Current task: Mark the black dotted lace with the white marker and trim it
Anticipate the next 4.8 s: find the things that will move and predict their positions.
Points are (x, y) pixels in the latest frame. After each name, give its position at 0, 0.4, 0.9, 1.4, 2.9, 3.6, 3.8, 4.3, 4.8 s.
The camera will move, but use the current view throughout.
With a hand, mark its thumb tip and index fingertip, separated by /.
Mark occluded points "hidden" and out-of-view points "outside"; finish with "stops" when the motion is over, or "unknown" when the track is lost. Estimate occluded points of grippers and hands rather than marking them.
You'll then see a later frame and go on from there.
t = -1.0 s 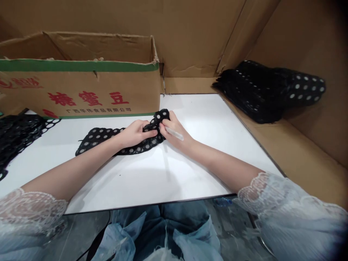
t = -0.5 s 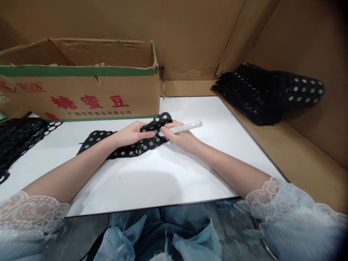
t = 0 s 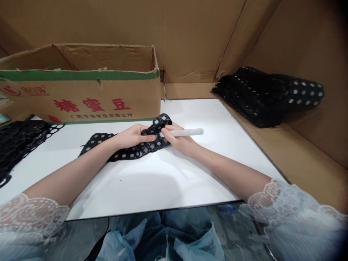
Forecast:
black dotted lace strip: (129, 153) (128, 154) (127, 152) (128, 152) (128, 150) (117, 149) (122, 158) stops
white marker: (183, 133) (172, 137) (182, 130) (179, 133) (186, 127) (184, 130) stops
left hand: (156, 139)/(149, 141) (158, 137)/(154, 139) (154, 140)/(149, 141) (156, 139)/(150, 141) (129, 134)/(117, 141) (154, 132)/(157, 135) (152, 134)/(156, 136) (153, 136)/(156, 140) (156, 134)/(154, 141)
right hand: (163, 130)/(172, 139) (160, 130)/(161, 133) (163, 132)/(170, 142) (161, 132)/(170, 142) (170, 128)/(174, 138) (168, 129)/(174, 139) (166, 129)/(174, 139) (166, 129)/(170, 138) (167, 128)/(170, 139)

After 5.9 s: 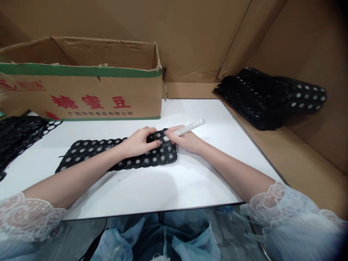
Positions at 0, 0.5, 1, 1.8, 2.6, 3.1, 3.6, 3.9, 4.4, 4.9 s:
black dotted lace strip: (122, 162) (123, 162) (114, 147) (121, 162) (114, 146) (115, 145) (119, 160) (118, 161) (118, 162) (121, 161)
white marker: (186, 129) (186, 130) (176, 142) (185, 133) (182, 142) (186, 132) (187, 130) (185, 139) (184, 137) (193, 127)
left hand: (161, 140)/(158, 140) (161, 141)/(158, 142) (160, 140)/(155, 144) (161, 150)/(163, 142) (161, 146)/(155, 144) (159, 143)/(153, 143) (159, 146)/(153, 145) (160, 146)/(153, 145) (160, 143)/(154, 143) (158, 131)/(155, 134)
right hand: (167, 133)/(175, 142) (168, 134)/(175, 142) (163, 134)/(167, 141) (165, 138)/(176, 143) (163, 140)/(170, 146) (166, 138)/(174, 144) (167, 136)/(172, 145) (165, 139)/(173, 145) (166, 139)/(174, 145) (170, 123)/(168, 134)

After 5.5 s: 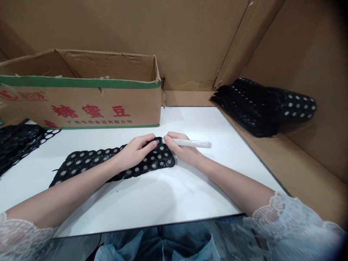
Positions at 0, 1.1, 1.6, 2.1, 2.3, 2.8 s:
white marker: (188, 143) (190, 136) (190, 136) (190, 137) (190, 137) (189, 142)
left hand: (158, 141)/(151, 149) (162, 145)/(160, 147) (160, 145)/(159, 147) (160, 146)/(160, 148) (160, 145)/(161, 147) (161, 146)/(158, 149)
right hand: (166, 137)/(174, 147) (168, 136)/(170, 146) (168, 136)/(165, 144) (168, 136)/(171, 149) stops

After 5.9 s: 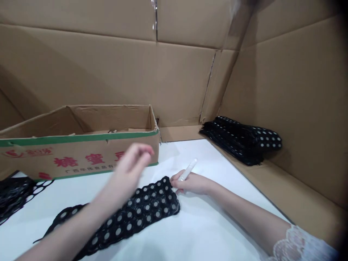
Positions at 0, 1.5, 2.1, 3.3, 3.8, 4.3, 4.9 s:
black dotted lace strip: (125, 216) (114, 207) (110, 211) stops
white marker: (186, 173) (189, 175) (188, 191) (192, 178) (191, 182) (190, 188) (193, 183)
right hand: (173, 185)/(179, 191) (173, 185)/(175, 193) (169, 183)/(174, 192) (172, 181)/(180, 193) (171, 183)/(180, 193) (170, 185)/(181, 192) (173, 178)/(184, 186)

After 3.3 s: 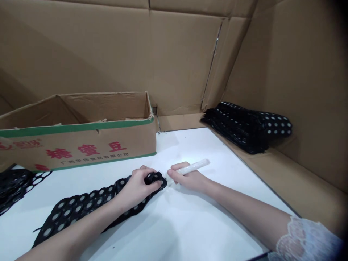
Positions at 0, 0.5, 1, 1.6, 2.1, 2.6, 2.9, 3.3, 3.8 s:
white marker: (190, 169) (188, 172) (187, 179) (190, 173) (182, 165) (181, 173) (174, 169) stops
left hand: (161, 181)/(160, 183) (161, 180)/(158, 183) (160, 179)/(158, 183) (162, 176)/(157, 175) (155, 173)/(159, 170) (150, 173)/(156, 174) (152, 173)/(157, 171) (162, 183)/(159, 174) (156, 182)/(160, 172)
right hand: (169, 171)/(178, 182) (168, 173)/(178, 183) (167, 175)/(179, 182) (171, 168)/(182, 176) (181, 157)/(182, 159) (180, 160)/(176, 161) (162, 175)/(163, 180) (160, 177)/(165, 182) (161, 178)/(164, 178)

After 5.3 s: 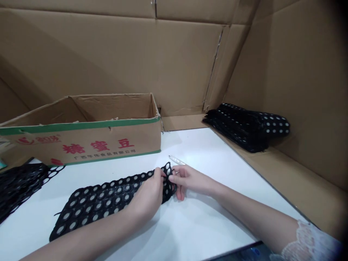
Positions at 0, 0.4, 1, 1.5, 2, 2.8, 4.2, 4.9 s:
black dotted lace strip: (114, 198) (114, 199) (115, 196) (116, 197) (121, 194) (134, 196) (124, 194) (121, 195)
left hand: (161, 180)/(164, 180) (167, 178)/(166, 182) (167, 175)/(166, 179) (163, 170)/(164, 176) (115, 133)/(117, 134) (147, 147)/(143, 150) (94, 103)/(92, 101) (170, 185)/(163, 181)
right hand: (168, 178)/(173, 181) (165, 174)/(171, 179) (166, 174)/(170, 178) (166, 173)/(171, 175) (166, 178)/(172, 180) (172, 176)/(170, 175) (170, 195)/(166, 169) (165, 180)/(167, 178)

